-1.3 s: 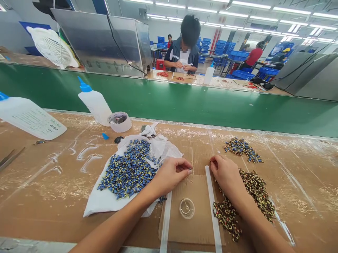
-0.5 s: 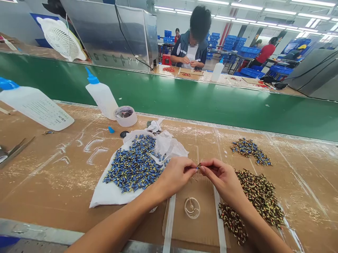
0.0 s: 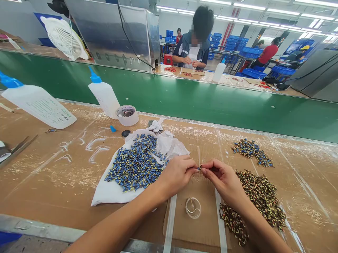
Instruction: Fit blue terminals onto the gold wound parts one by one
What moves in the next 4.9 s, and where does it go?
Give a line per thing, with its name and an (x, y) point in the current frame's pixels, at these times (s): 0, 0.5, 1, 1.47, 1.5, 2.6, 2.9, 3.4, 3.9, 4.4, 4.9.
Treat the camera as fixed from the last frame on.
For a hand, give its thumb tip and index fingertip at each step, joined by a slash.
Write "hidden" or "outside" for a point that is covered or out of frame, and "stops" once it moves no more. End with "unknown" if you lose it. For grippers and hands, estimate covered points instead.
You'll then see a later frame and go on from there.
left hand: (197, 169)/(197, 173) (191, 174)/(193, 179) (193, 171)/(193, 175) (194, 167)/(190, 177) (194, 167)/(190, 177) (190, 172)/(193, 178) (192, 169)/(190, 176) (193, 169)/(192, 178) (192, 171)/(194, 180) (193, 170)/(194, 178) (165, 153)/(169, 153)
right hand: (203, 170)/(203, 172) (200, 174)/(201, 179) (198, 169)/(198, 173) (200, 166)/(199, 167) (200, 165)/(199, 167) (198, 170)/(200, 176) (200, 166)/(199, 170) (199, 168)/(199, 174) (198, 168)/(199, 176) (198, 167)/(198, 174) (248, 145)/(246, 147)

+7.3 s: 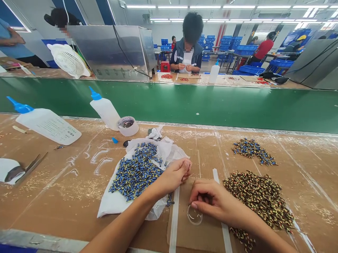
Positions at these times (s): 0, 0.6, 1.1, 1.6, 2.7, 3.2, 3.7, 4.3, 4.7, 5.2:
small blue terminal: hidden hidden (193, 169) (197, 172) (199, 177) (199, 177) (198, 177) (199, 177) (201, 182) (202, 183)
wooden toothpick: hidden hidden (198, 209) (193, 207) (194, 210) (194, 210) (195, 212) (198, 214) (204, 189) (204, 177)
left hand: (194, 161)/(190, 172) (196, 170)/(195, 184) (194, 163)/(191, 179) (199, 168)/(198, 182) (203, 181)/(205, 179) (199, 179)/(200, 179) (198, 179)/(200, 179) (198, 180)/(199, 178) (202, 184)/(202, 182) (205, 189)/(202, 187)
right hand: (193, 207)/(194, 209) (195, 212)/(197, 215) (199, 204)/(201, 207) (196, 201)/(198, 204) (203, 175)/(197, 176) (202, 178)/(202, 181) (193, 207)/(195, 210) (197, 206)/(197, 214) (208, 183)/(207, 185) (209, 174)/(208, 175)

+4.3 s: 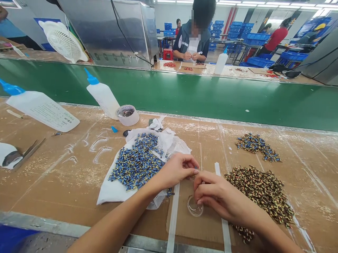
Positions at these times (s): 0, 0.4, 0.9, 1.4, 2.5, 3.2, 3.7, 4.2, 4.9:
small blue terminal: (200, 170) (201, 175) (202, 176) (202, 177) (201, 176) (198, 171) (196, 167) (196, 165) (195, 163)
wooden toothpick: (198, 206) (206, 182) (206, 170) (204, 170) (203, 173) (197, 189) (192, 202) stops
left hand: (199, 172)/(200, 171) (203, 177)/(203, 175) (205, 181)/(202, 179) (206, 182)/(202, 181) (203, 182)/(199, 182) (196, 172)/(198, 174) (197, 168)/(197, 169) (196, 167)/(196, 167) (195, 164)/(197, 164)
right hand: (197, 198)/(197, 206) (211, 176)/(209, 179) (211, 167)/(210, 168) (209, 169)/(207, 171) (207, 173)/(204, 177) (196, 207)/(189, 199) (245, 149)/(243, 152) (234, 161)/(232, 161) (228, 157)/(227, 156)

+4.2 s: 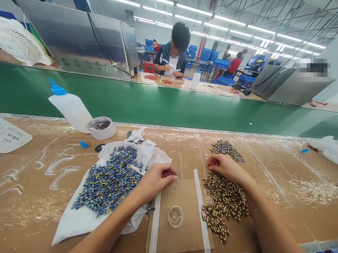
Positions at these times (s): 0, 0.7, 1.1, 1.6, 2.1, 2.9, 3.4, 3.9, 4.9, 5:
small blue terminal: (177, 176) (176, 174) (177, 176) (178, 175) (179, 174) (180, 176) (179, 179) (176, 184) (178, 176) (178, 175)
gold wound part: hidden hidden hidden hidden (182, 170) (181, 174) (180, 176) (178, 183) (180, 174) (180, 173)
left hand: (177, 178)/(177, 179) (176, 176)/(178, 175) (178, 177)/(178, 177) (178, 178)/(180, 177) (180, 175)/(183, 175) (178, 176)/(177, 179) (175, 178)/(176, 182) (172, 183)/(172, 189) (176, 178)/(176, 183) (177, 177)/(178, 182)
right hand: (211, 167)/(209, 168) (205, 164)/(205, 163) (204, 160)/(202, 163) (202, 158)/(200, 161) (184, 171)/(182, 171) (184, 175)/(183, 177) (182, 179)/(183, 182) (181, 183)/(182, 187) (182, 175)/(181, 177) (183, 175)/(180, 177)

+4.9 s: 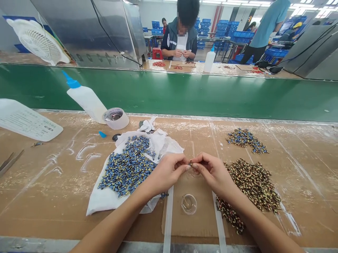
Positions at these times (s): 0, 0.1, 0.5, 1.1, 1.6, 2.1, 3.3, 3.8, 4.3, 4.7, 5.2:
left hand: (188, 167)/(188, 172) (188, 166)/(189, 171) (188, 163)/(190, 165) (185, 165)/(185, 171) (184, 164)/(185, 170) (187, 160)/(187, 164) (189, 164)/(191, 166) (189, 162)/(185, 172) (187, 166)/(187, 175) (188, 166)/(187, 176) (165, 160)/(166, 161)
right hand: (194, 165)/(192, 166) (194, 164)/(192, 166) (194, 163)/(193, 163) (191, 165)/(192, 167) (189, 166)/(191, 168) (194, 157)/(192, 159) (192, 160)/(193, 165) (194, 159)/(193, 162) (192, 162)/(194, 168) (191, 163)/(193, 169) (234, 136)/(232, 137)

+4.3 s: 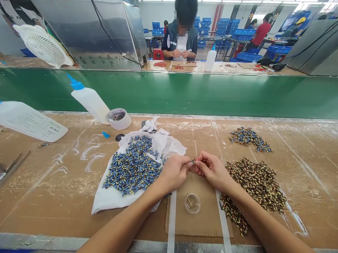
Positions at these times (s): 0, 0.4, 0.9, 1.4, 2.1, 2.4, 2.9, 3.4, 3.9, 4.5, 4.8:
small blue terminal: hidden hidden hidden hidden hidden hidden (173, 148) (178, 151) (186, 160) hidden hidden
left hand: (190, 164)/(189, 174) (191, 165)/(190, 175) (167, 159)/(168, 160) (166, 150)/(166, 154) (166, 156)/(167, 157) (165, 152)/(166, 154) (174, 148)/(175, 147) (177, 150)/(178, 148) (186, 162)/(186, 166) (184, 174)/(188, 175) (186, 172)/(186, 176)
right hand: (194, 161)/(197, 167) (194, 162)/(196, 167) (236, 135)/(235, 136) (238, 135)/(233, 134) (193, 187)/(191, 190) (191, 194)/(188, 193) (187, 199)/(188, 201) (189, 198)/(191, 198) (190, 202)/(194, 201) (193, 210)/(198, 211) (190, 216)/(194, 215)

